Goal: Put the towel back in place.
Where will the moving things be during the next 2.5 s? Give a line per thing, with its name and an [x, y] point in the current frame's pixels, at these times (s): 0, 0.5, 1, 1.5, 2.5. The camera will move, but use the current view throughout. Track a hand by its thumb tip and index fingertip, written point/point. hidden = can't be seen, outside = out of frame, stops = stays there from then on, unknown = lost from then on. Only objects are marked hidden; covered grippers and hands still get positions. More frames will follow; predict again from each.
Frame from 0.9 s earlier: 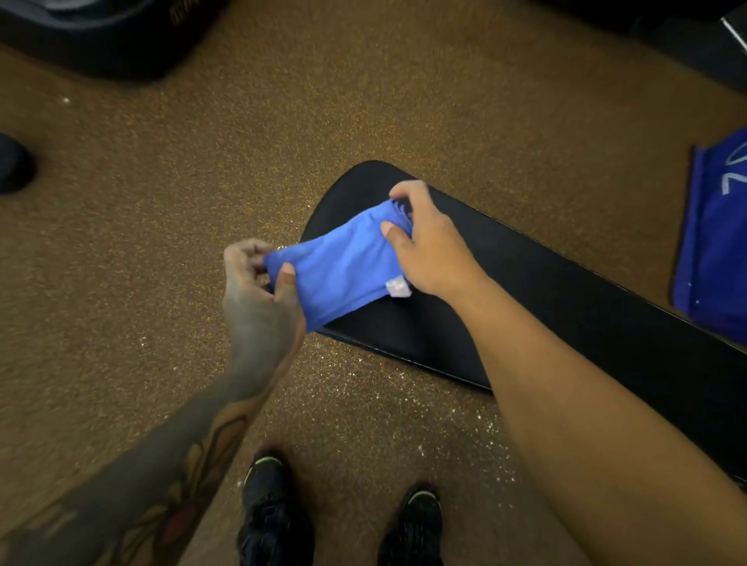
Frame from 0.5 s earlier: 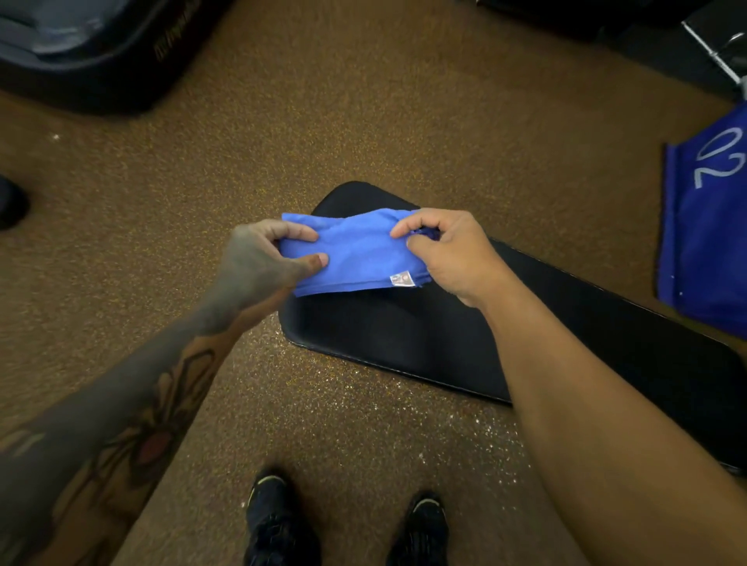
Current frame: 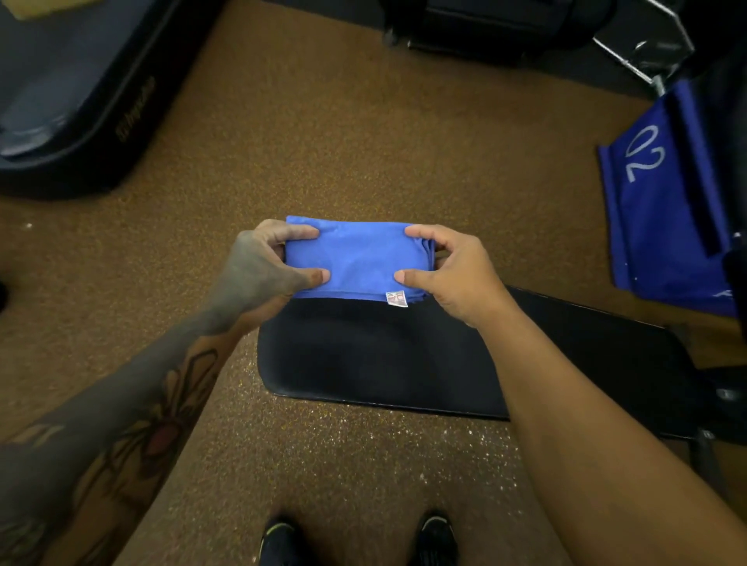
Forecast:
folded blue towel: [360, 260] [534, 199] outside outside outside
left hand: [330, 276]/[317, 236] [492, 210]/[493, 153] outside outside outside
right hand: [393, 277]/[403, 230] [562, 240]/[598, 182] outside outside outside

